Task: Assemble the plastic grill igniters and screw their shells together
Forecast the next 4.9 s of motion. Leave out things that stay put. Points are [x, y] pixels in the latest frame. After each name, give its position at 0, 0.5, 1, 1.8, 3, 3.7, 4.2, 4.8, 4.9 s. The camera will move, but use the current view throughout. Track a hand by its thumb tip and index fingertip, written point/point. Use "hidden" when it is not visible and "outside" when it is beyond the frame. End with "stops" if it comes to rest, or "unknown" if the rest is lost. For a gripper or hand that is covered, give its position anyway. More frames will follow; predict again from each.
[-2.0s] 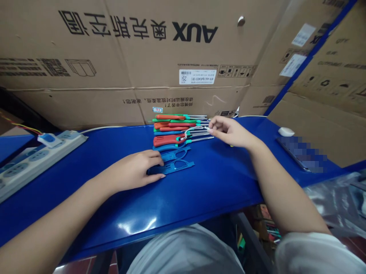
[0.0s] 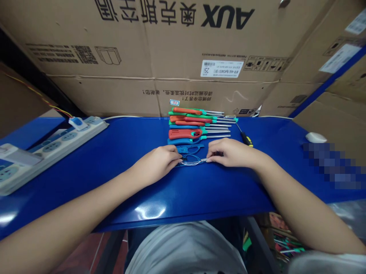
metal nozzle tube with green tip and white wires: [204, 160] [204, 156] [205, 162] [205, 162] [205, 163] [204, 163] [199, 164] [192, 165] [192, 166]
right hand: [209, 160]/[209, 162] [209, 156]/[209, 158] [210, 161]/[211, 165] [212, 159]/[217, 165] [217, 160]/[217, 167] [212, 163]/[214, 167] [201, 166]/[211, 162] [197, 167]/[194, 165] [197, 166]/[195, 164]

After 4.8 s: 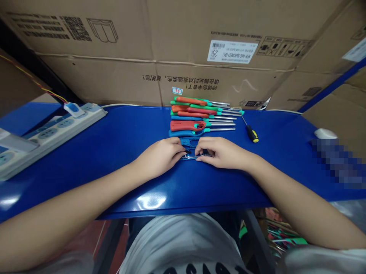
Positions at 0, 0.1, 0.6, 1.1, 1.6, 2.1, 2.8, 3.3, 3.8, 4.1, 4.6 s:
metal nozzle tube with green tip and white wires: [193, 158] [193, 158] [194, 158] [194, 158] [194, 159] [195, 159] [198, 159] [201, 159] [203, 159] [211, 158] [213, 157]
blue plastic igniter shell half: [187, 155] [187, 155] [187, 155] [187, 156] [187, 156] [188, 158] [191, 158] [191, 157] [193, 157] stops
left hand: [184, 153]/[186, 155] [185, 154]/[186, 156] [185, 165]/[184, 154] [184, 166]/[181, 158] [183, 163]/[183, 156] [186, 162]/[190, 153] [187, 162]/[188, 157] [186, 162]/[188, 156] [184, 161]/[188, 158] [185, 161]/[191, 160] [186, 162]/[196, 161]
right hand: [199, 159]/[196, 157] [199, 159]/[196, 157] [198, 159]/[197, 157] [199, 158]/[200, 157] [198, 158]/[200, 158] [198, 155]/[198, 155] [197, 152]/[196, 155] [199, 152]/[201, 154] [209, 160]/[208, 160] [211, 162]/[207, 163] [208, 163]/[210, 165]

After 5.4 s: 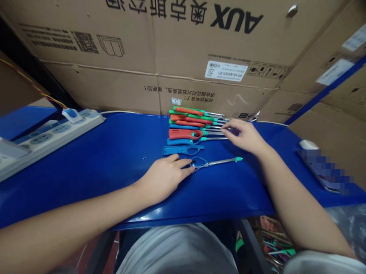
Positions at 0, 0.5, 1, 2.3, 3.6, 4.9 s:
blue plastic igniter shell half: [194, 163] [193, 164] [194, 163] [197, 163] [189, 167] [186, 167]
small green plastic trigger: [235, 124] [235, 124] hidden [255, 135] [198, 163] [193, 165]
left hand: [184, 173]/[194, 170] [181, 172]/[193, 169] [181, 171]/[193, 169] [184, 170]/[195, 167] [188, 171]/[192, 162] [187, 173]/[189, 165]
right hand: [223, 131]/[221, 132] [243, 128]/[234, 123] [254, 135]/[255, 134] [252, 139]/[254, 136] [205, 165]/[204, 166] [202, 166]/[204, 169]

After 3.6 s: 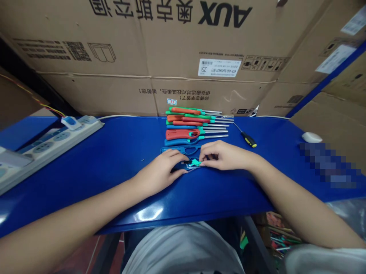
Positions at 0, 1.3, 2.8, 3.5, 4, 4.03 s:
left hand: [186, 171]/[189, 162] [185, 173]/[187, 165] [185, 173]/[193, 166] [181, 172]/[185, 165] stops
right hand: [202, 164]/[202, 165] [200, 165]/[202, 168] [215, 133]/[211, 132] [234, 117]/[227, 115] [239, 119]/[237, 118] [238, 118]/[237, 117]

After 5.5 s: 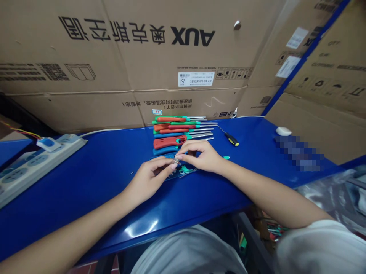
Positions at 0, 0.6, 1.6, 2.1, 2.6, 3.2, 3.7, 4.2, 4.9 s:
left hand: [178, 166]/[180, 167] [177, 162]/[174, 168] [180, 166]/[178, 173] [175, 160]/[169, 172] [172, 159]/[171, 168] [174, 160]/[176, 167] [176, 165]/[179, 170] [175, 162]/[176, 170] [177, 162]/[174, 173]
right hand: [176, 158]/[177, 159] [181, 178]/[184, 177] [183, 167]/[186, 166] [186, 168]/[182, 165] [184, 164]/[183, 166] [184, 169]/[188, 169] [184, 169]/[189, 170] [183, 166]/[187, 167] [183, 163]/[186, 164]

